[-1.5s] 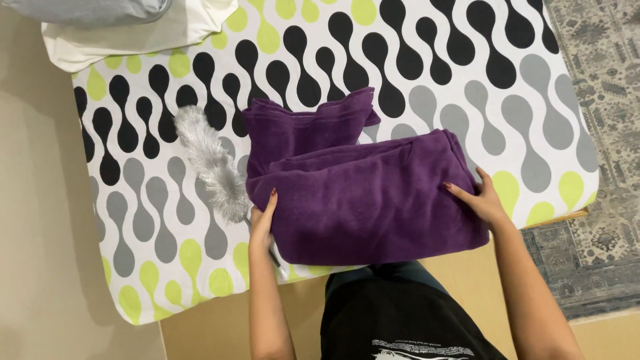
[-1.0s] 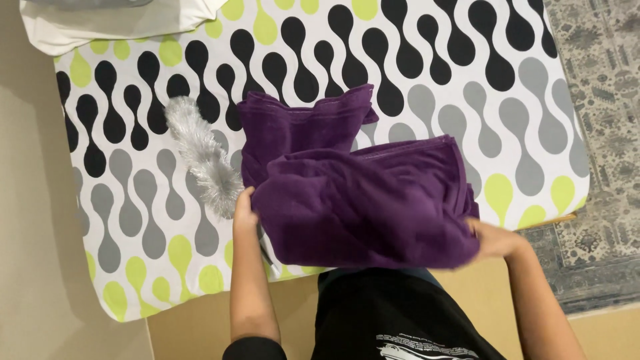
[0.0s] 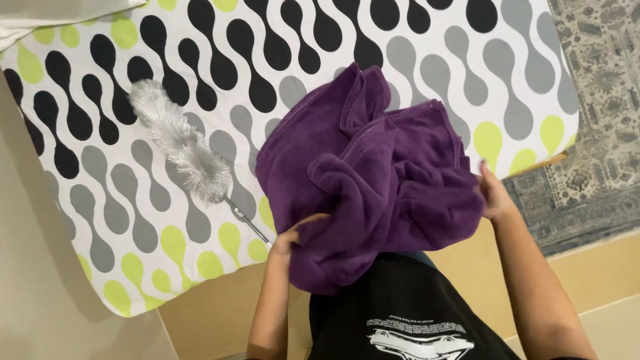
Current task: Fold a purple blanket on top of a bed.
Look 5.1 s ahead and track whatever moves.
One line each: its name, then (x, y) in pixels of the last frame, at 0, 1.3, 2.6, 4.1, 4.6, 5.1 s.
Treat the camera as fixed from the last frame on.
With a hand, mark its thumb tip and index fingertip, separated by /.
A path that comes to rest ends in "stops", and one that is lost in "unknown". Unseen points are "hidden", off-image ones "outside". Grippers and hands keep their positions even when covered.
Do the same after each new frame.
purple fleece blanket: (365, 185) (395, 183) (397, 168) (379, 167) (362, 163) outside
left hand: (301, 245)/(333, 225) (343, 166)/(326, 91) (466, 208)/(460, 203) (320, 272)/(324, 230) (255, 202)/(255, 175) (50, 112)/(3, 108)
right hand: (488, 161)/(456, 168) (418, 275)/(405, 243) (449, 275)/(448, 246) (462, 233)/(465, 207) (449, 158)/(444, 138) (568, 9)/outside

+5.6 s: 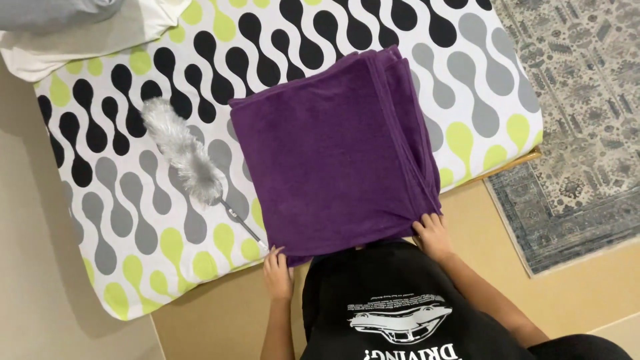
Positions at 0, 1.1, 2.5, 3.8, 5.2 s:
purple fleece blanket: (335, 155) (339, 159) (354, 186) (333, 142) (339, 157)
left hand: (289, 265)/(284, 250) (275, 269)/(274, 248) (288, 279)/(286, 261) (243, 172)/(236, 178) (289, 182)/(279, 165)
right hand: (413, 234)/(413, 223) (428, 222)/(425, 206) (462, 240)/(432, 229) (357, 147)/(366, 127) (356, 175)/(365, 147)

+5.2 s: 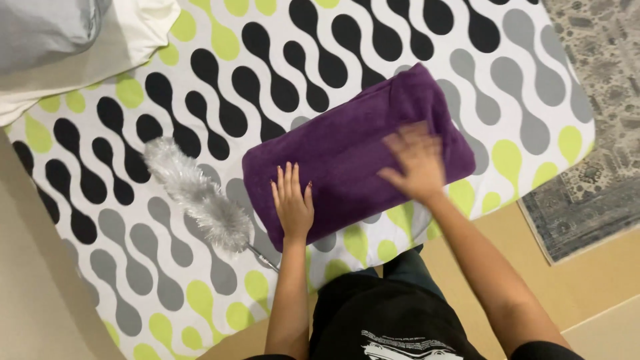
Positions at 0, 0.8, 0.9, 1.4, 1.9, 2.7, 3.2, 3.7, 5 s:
purple fleece blanket: (358, 155) (358, 155) (358, 155) (358, 155) (358, 155) (358, 155) (358, 155) (358, 155) (354, 193)
left hand: (309, 184)/(295, 166) (310, 185)/(287, 165) (258, 211)/(236, 201) (279, 223)/(278, 215) (273, 223)/(275, 216) (284, 222)/(279, 216) (270, 223)/(277, 217) (270, 220)/(276, 214) (280, 258)/(291, 250)
right hand: (383, 171)/(393, 138) (404, 156)/(405, 128) (400, 154)/(406, 128) (312, 221)/(297, 196) (331, 223)/(324, 201) (280, 220)/(271, 194) (461, 87)/(488, 74) (331, 226)/(323, 202) (448, 163)/(440, 166)

